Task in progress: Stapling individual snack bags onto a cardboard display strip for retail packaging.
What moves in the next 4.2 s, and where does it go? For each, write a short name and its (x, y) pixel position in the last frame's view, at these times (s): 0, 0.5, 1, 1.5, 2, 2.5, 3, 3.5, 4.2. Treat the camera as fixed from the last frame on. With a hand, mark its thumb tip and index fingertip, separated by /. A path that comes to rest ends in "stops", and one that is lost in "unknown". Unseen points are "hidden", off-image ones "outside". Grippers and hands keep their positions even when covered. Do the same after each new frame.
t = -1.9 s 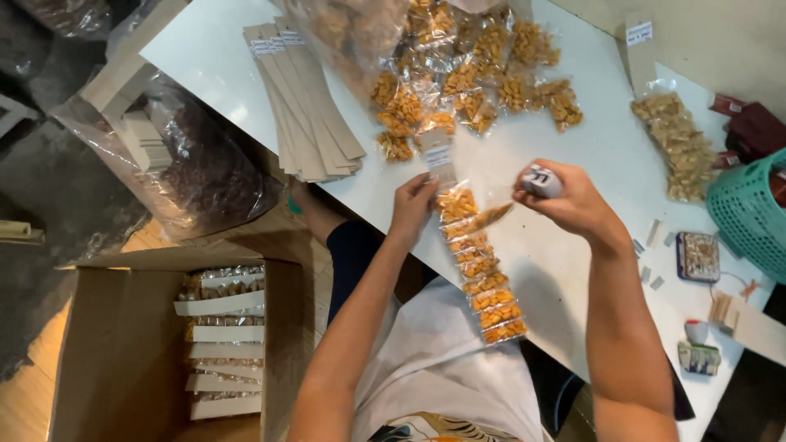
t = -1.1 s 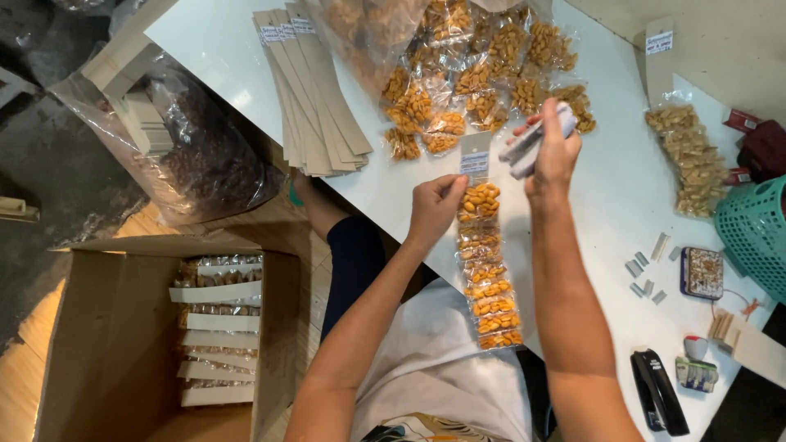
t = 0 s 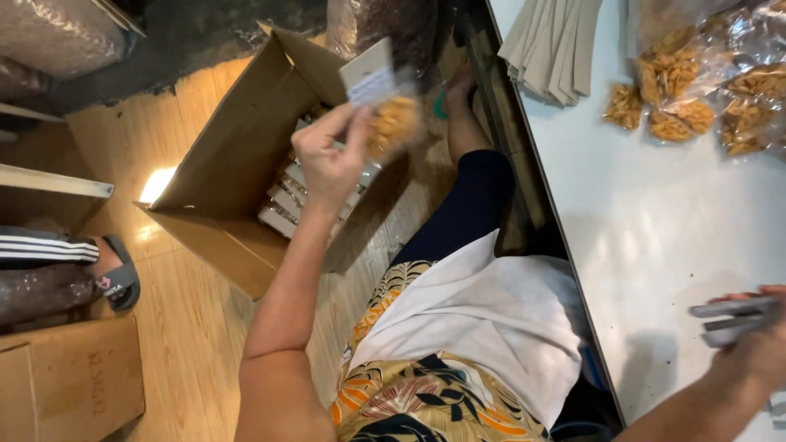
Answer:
light grey stapler: (734, 319) (644, 274) (673, 20) (680, 133) (637, 187) (657, 218) (717, 225) (754, 255) (749, 191)
labelled cardboard display strip: (581, 9) (581, 9) (581, 9) (577, 9) (539, 35) (606, 54) (696, 80) (762, 112) (732, 93)
small clear snack bag: (623, 107) (623, 107) (623, 107) (623, 107) (632, 168) (632, 188) (629, 230) (655, 244) (649, 226)
pile of small snack bags: (718, 86) (718, 86) (759, 95) (767, 124) outside stops
left hand: (366, 111)/(371, 105) (573, 71)/(562, 43) (573, 41)/(568, 38) (571, 29)/(557, 32) (544, 115)/(542, 104) (579, 144)/(573, 141) (655, 181)/(649, 173) (673, 221)/(672, 219) (655, 214)/(657, 211)
right hand: (778, 295)/(762, 292) (646, 245)/(635, 248) (649, 34)/(679, 8) (669, 156)/(689, 108) (638, 191)/(653, 173) (633, 218)/(648, 204) (666, 216)/(683, 211) (775, 211)/(761, 225) (771, 159)/(724, 179)

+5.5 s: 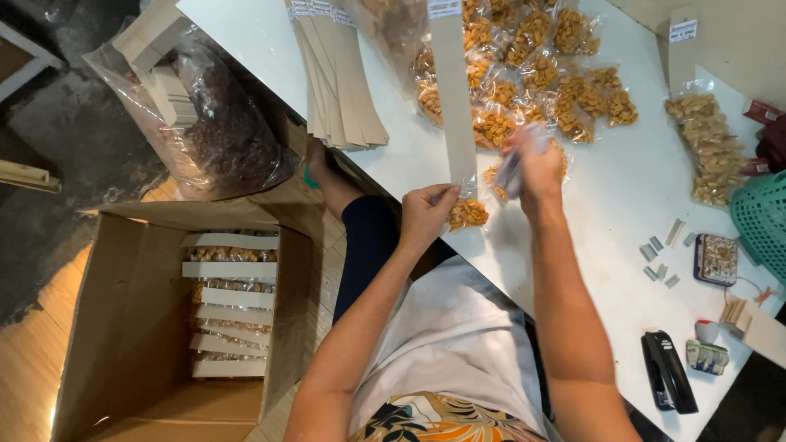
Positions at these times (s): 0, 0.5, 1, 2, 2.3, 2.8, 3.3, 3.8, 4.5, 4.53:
light grey stapler: (522, 157) (522, 147) (551, 150) (518, 150) (531, 138) (541, 167) (523, 166) (535, 148) (529, 129) (542, 126)
labelled cardboard display strip: (453, 92) (499, 90) (456, 95) (501, 97) (500, 104) (450, 125) (485, 125) (477, 127) (484, 150) (480, 151)
small clear snack bag: (497, 179) (497, 179) (497, 179) (484, 210) (484, 213) (477, 215) hidden hidden hidden hidden
small clear snack bag: hidden hidden hidden hidden hidden (504, 182) (484, 210) (483, 208) (491, 217) (489, 217)
left hand: (458, 189)/(459, 189) (470, 199)/(474, 196) (453, 186)/(455, 182) (473, 191)/(475, 191) (474, 194)/(478, 194) (456, 191)/(454, 188) (470, 189)/(477, 183) (475, 189)/(477, 191) (475, 194)/(477, 198) (474, 194)/(476, 197)
right hand: (516, 129)/(509, 140) (511, 118)/(503, 146) (528, 158)/(545, 150) (529, 108)/(510, 135) (519, 114)/(508, 140) (531, 181)/(549, 173) (500, 188)/(508, 174) (528, 121)/(522, 136) (493, 122)/(505, 132) (506, 126)/(523, 130)

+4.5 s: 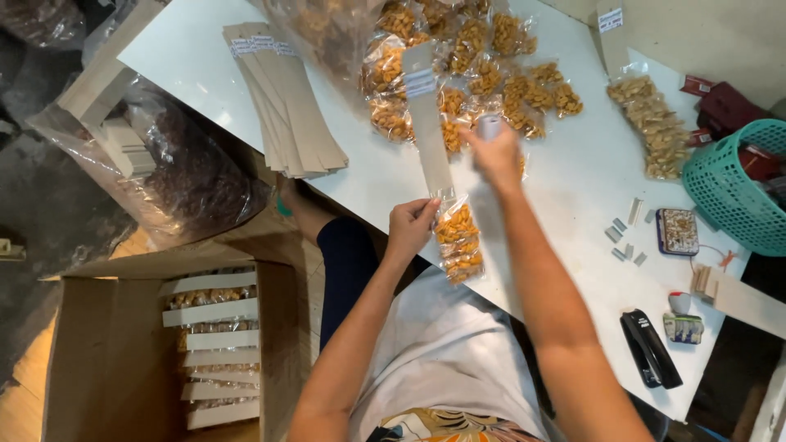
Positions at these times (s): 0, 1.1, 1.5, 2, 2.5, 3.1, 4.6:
light grey stapler: (489, 128) (521, 163) (512, 171) (503, 178) (481, 186) (494, 148) (536, 131)
labelled cardboard display strip: (435, 160) (450, 162) (468, 170) (432, 180) (443, 184) (472, 183) (442, 198)
small clear snack bag: hidden (491, 203) (490, 203) (489, 204) (450, 214) (475, 216) (450, 214)
left hand: (436, 202)/(439, 205) (443, 193)/(447, 193) (450, 198)/(457, 201) (433, 198)/(437, 201) (438, 192)/(439, 190) (452, 197)/(459, 193) (435, 190)/(434, 187)
right hand: (454, 132)/(472, 134) (528, 129)/(514, 149) (496, 122)/(471, 140) (484, 194)/(501, 173) (457, 203)/(470, 200) (509, 121)/(493, 135) (522, 141)/(538, 126)

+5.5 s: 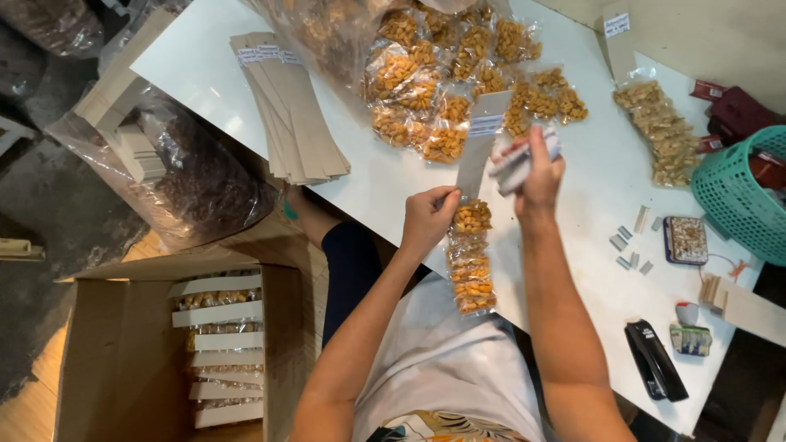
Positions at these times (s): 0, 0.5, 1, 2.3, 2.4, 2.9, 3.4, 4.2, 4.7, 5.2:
light grey stapler: (526, 160) (514, 143) (531, 150) (502, 159) (522, 134) (528, 131) (478, 176) (513, 209) (495, 168) (508, 149)
labelled cardboard display strip: (470, 203) (472, 201) (450, 213) (476, 208) (475, 210) (457, 225) (460, 225) (454, 229) (462, 229) (463, 228)
small clear snack bag: (470, 217) (472, 218) (452, 214) hidden hidden hidden hidden hidden hidden hidden
small clear snack bag: hidden hidden (536, 128) (478, 207) (474, 209) (453, 211) hidden hidden hidden hidden
small clear snack bag: hidden hidden hidden hidden hidden (515, 150) (451, 194) (448, 216) hidden hidden
small clear snack bag: hidden hidden hidden hidden hidden hidden hidden (508, 184) (461, 215) (460, 202)
left hand: (459, 195)/(462, 194) (459, 193)/(465, 196) (435, 192)/(434, 189) (469, 184)/(472, 185) (469, 182)/(473, 185) (441, 185)/(440, 188) (439, 169)/(449, 181) (432, 177)/(436, 182) (439, 182)/(441, 177) (447, 180)/(451, 182)
right hand: (536, 125)/(521, 143) (497, 113)/(479, 133) (532, 163)/(543, 148) (533, 108)/(500, 124) (505, 103)/(492, 123) (513, 149)/(530, 132) (453, 200)/(460, 165) (505, 223)/(509, 197) (476, 187)/(479, 162) (499, 120)/(499, 138)

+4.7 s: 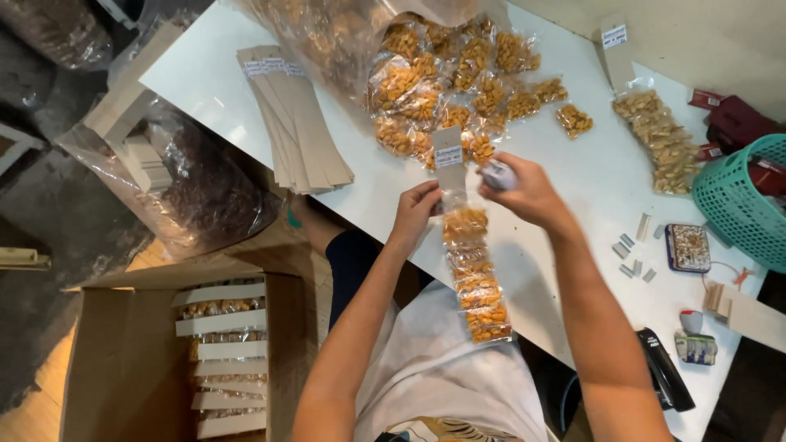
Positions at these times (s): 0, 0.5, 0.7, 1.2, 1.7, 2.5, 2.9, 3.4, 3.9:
light grey stapler: (497, 176) (510, 157) (502, 155) (483, 134) (553, 149) (519, 311) (515, 307) (453, 261) (481, 254)
labelled cardboard display strip: (465, 236) (466, 235) (474, 234) (466, 236) (460, 234) (492, 242) stops
small clear snack bag: (464, 222) (463, 209) (476, 212) (461, 210) (452, 202) (463, 209) stops
small clear snack bag: (572, 119) (572, 119) (572, 119) (572, 119) (541, 143) (545, 169) stops
left hand: (442, 190)/(444, 185) (450, 188)/(454, 189) (462, 192)/(469, 194) (443, 187)/(449, 194) (434, 185)/(418, 169) (530, 329)/(520, 305) (489, 285)/(494, 272) (436, 252)/(442, 243) (485, 257)/(477, 237)
right hand: (478, 195)/(482, 170) (501, 128)/(501, 146) (507, 114)/(493, 136) (469, 110)/(467, 131) (539, 158)/(562, 142) (487, 275)/(480, 296) (521, 289)/(528, 333) (645, 245)/(647, 238) (632, 237)/(643, 235)

